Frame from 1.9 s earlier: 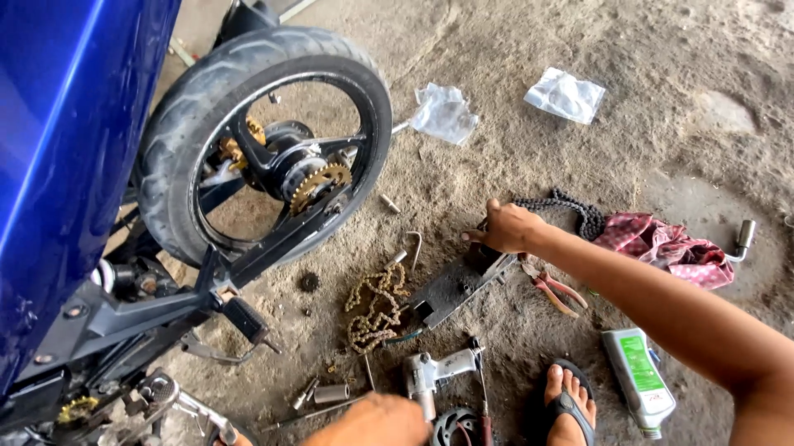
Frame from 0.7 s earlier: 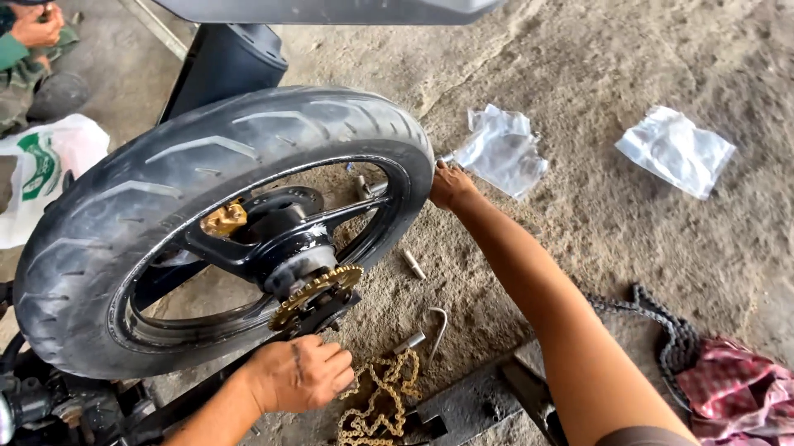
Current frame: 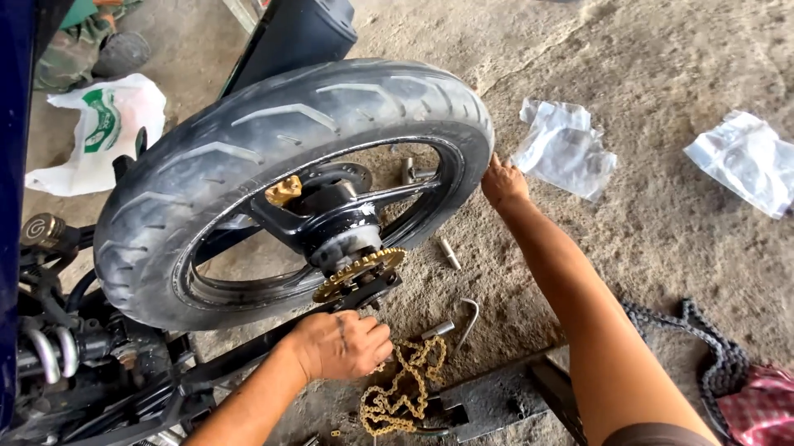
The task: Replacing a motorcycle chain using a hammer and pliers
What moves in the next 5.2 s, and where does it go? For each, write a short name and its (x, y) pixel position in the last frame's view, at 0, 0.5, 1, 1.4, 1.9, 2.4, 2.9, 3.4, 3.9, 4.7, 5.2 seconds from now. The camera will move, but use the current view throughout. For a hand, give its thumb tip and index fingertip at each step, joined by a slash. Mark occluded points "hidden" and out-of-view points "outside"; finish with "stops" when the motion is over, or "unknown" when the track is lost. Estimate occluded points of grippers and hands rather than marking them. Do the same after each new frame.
steel hammer: (419, 175) (482, 213) (720, 266) outside outside outside stops
gold motorcycle chain: (402, 389) (402, 389) (402, 389) (402, 389) (428, 388) (422, 376) (431, 418) (463, 395) (436, 424) (427, 436) (421, 433)
left hand: (378, 339)/(357, 355) (382, 343)/(381, 342) (432, 330)/(419, 325) (486, 362)/(480, 364) (454, 372)/(466, 360) (444, 359)/(451, 355) outside (475, 390)/(462, 379) (513, 417)/(499, 414) outside (516, 430)/(502, 400)
right hand: (490, 179)/(485, 160) (489, 219)/(502, 220) (720, 301)/(721, 302) outside outside outside outside outside (546, 439)/(546, 424) (586, 419)/(566, 419) (577, 427)/(557, 424)

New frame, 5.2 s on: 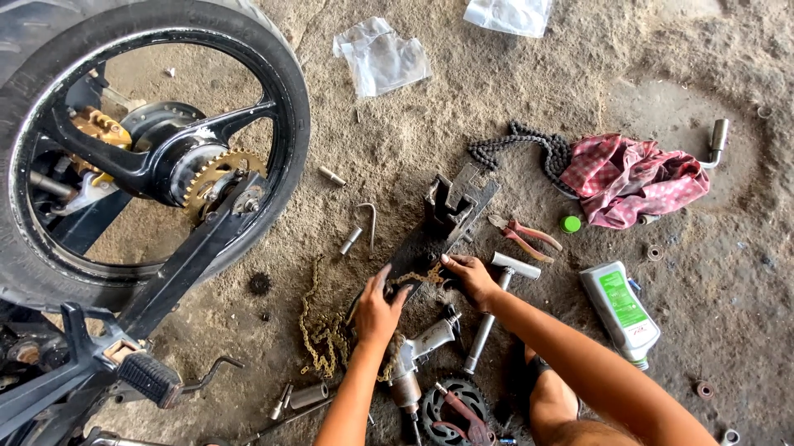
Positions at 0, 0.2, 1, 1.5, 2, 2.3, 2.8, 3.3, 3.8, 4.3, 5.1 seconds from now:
gold motorcycle chain: (341, 334) (340, 332) (351, 332) (345, 354) (343, 355) (344, 351) (345, 354) (341, 354) (366, 363) (361, 363) (332, 350)
teal-handled pliers: (365, 316) (365, 316) (365, 316) (365, 316) (365, 316) (365, 316) (365, 316) (359, 317) (330, 302) (355, 297) (433, 402)
left hand: (409, 287)/(391, 273) (410, 294)/(397, 289) (415, 372)/(407, 363) (425, 382)/(424, 381) (444, 312)/(429, 321) (426, 298)/(418, 310) (414, 295)/(409, 307) (393, 300)/(397, 293) (340, 303)/(330, 302) (361, 291)/(357, 281) (396, 295)/(387, 309)
right hand: (444, 256)/(436, 266) (444, 256)/(439, 267) (442, 248)/(443, 267) (438, 249)/(439, 253) (437, 245)/(441, 244) (433, 247)/(436, 245) (429, 243)/(432, 248) (427, 244)/(431, 250) (438, 244)/(437, 252) (430, 257)/(420, 280) (458, 302)/(467, 306)

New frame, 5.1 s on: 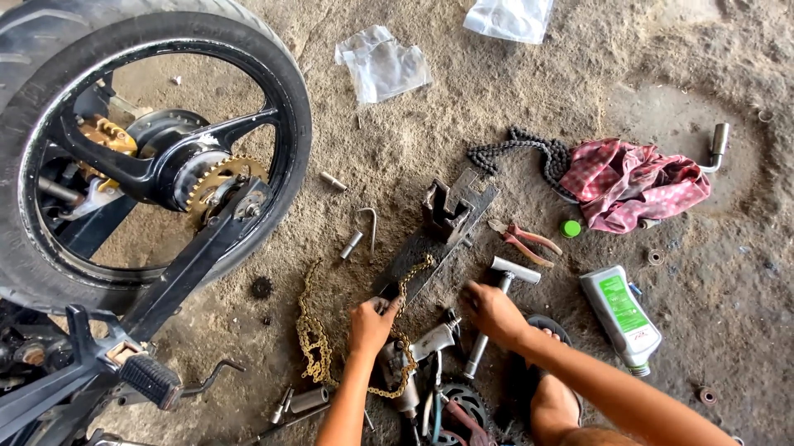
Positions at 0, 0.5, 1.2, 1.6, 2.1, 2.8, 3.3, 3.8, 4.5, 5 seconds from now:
steel hammer: (489, 320) (489, 320) (489, 320) (489, 320) (498, 315) (452, 288) (444, 283) (459, 288) (443, 286) (448, 274)
gold motorcycle chain: (333, 353) (330, 348) (330, 350) (329, 355) (326, 357) (344, 372) (355, 383) (366, 390) (371, 383) (372, 373)
left hand: (397, 298)/(387, 313) (396, 318)/(385, 316) (378, 294)/(373, 312) (383, 293)/(377, 306) (381, 291)/(374, 300) (379, 282)/(368, 295) stops
right hand: (457, 304)/(467, 308) (451, 269)/(444, 266) (438, 266)/(441, 259) (462, 290)/(471, 281) (488, 313)/(509, 309) (457, 308)/(466, 312) (449, 299)/(463, 310) (462, 306)/(478, 309) (451, 302)/(464, 310) (471, 311)/(472, 316)

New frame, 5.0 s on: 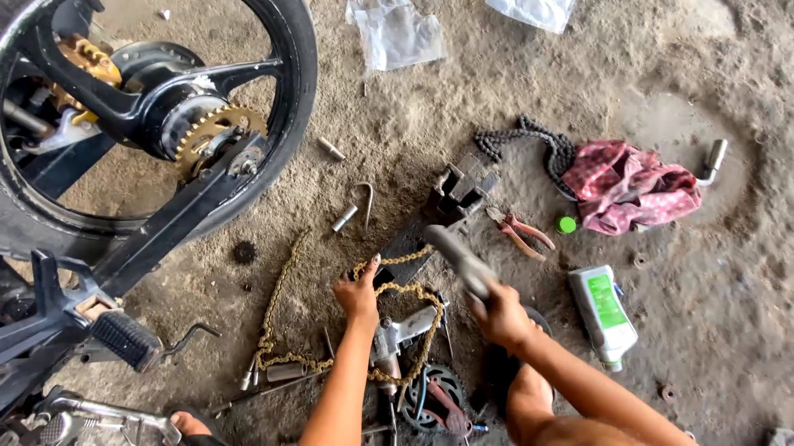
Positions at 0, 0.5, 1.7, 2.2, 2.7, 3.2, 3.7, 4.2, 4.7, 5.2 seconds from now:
steel hammer: (464, 265) (435, 251) (432, 258) (452, 273) (463, 271) (512, 298) (544, 292) stops
gold motorcycle chain: (366, 362) (367, 374) (367, 381) (367, 372) (367, 382) (365, 386) (368, 386) (366, 383) (367, 384) (353, 378)
left hand: (377, 271)/(362, 282) (375, 278)/(360, 287) (369, 277)/(357, 290) (371, 271)/(348, 285) (368, 273)/(352, 286) (367, 275)/(355, 288) (364, 272)/(351, 287) (380, 250)/(386, 255) (380, 272)/(379, 271) (371, 269)/(371, 265)
right hand: (479, 305)/(478, 311) (441, 278)/(437, 250) (437, 283)/(445, 274) (475, 313)/(481, 304) (467, 303)/(477, 303) (515, 317)/(525, 305) (425, 292)/(420, 275) (421, 277)/(424, 271) (421, 272)/(424, 268) (422, 397)/(430, 402)

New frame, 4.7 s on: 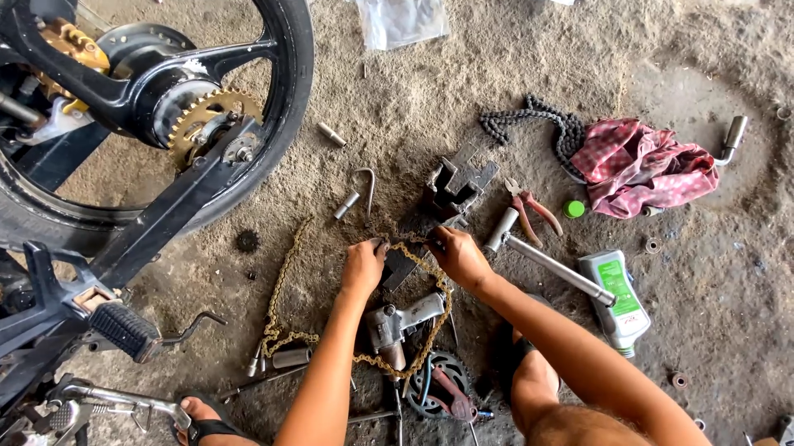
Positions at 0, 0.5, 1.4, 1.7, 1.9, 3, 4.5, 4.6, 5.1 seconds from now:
gold motorcycle chain: (372, 359) (359, 354) (327, 338) (327, 338) (327, 338) (327, 338) (340, 330) (340, 331) (340, 337)
teal-handled pliers: (422, 378) (425, 377) (455, 269) (454, 272) (453, 277) (448, 286) (367, 258) (392, 270) (408, 279)
small metal punch: (380, 248) (367, 242) (427, 235) (428, 243) (426, 251) (432, 254) (366, 225) (393, 244) hidden
left hand: (387, 246)/(386, 245) (378, 244)/(377, 239) (428, 245)/(423, 236) (432, 250)/(425, 243) (431, 256)/(423, 249) (429, 269)/(427, 248) (382, 265)/(378, 266) (404, 276)/(392, 277) (419, 277)/(411, 274)
right hand: (429, 247)/(432, 244) (428, 371)/(435, 375) (454, 291)/(450, 284) (449, 290)/(452, 284) (447, 298)/(466, 294) (447, 297)/(454, 310) (442, 243)/(434, 237) (438, 249)/(429, 244) (454, 242)/(452, 237)

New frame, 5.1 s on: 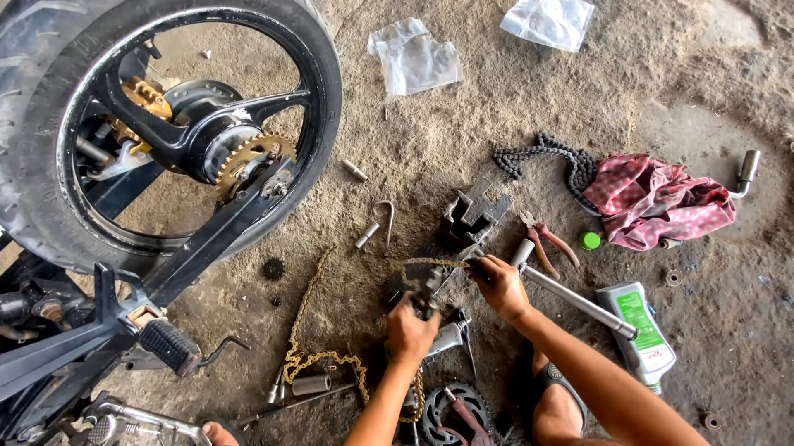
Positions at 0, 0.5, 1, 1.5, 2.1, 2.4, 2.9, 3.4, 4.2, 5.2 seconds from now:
teal-handled pliers: (422, 302) (506, 362) (466, 333) (449, 311) (415, 278) (405, 283) (399, 274) (419, 282) (426, 287) (429, 286)
small metal punch: hidden hidden hidden hidden (429, 262) (410, 255) (398, 249) (429, 258) (447, 269) (451, 269)
left hand: (434, 303)/(426, 301) (507, 360)/(494, 347) (476, 327)/(477, 317) (451, 312)/(447, 311) (411, 289)/(411, 277) (410, 295)/(403, 281) (413, 290)/(402, 286) (417, 290)/(413, 284) (426, 300)/(415, 285) (424, 300)/(412, 280)

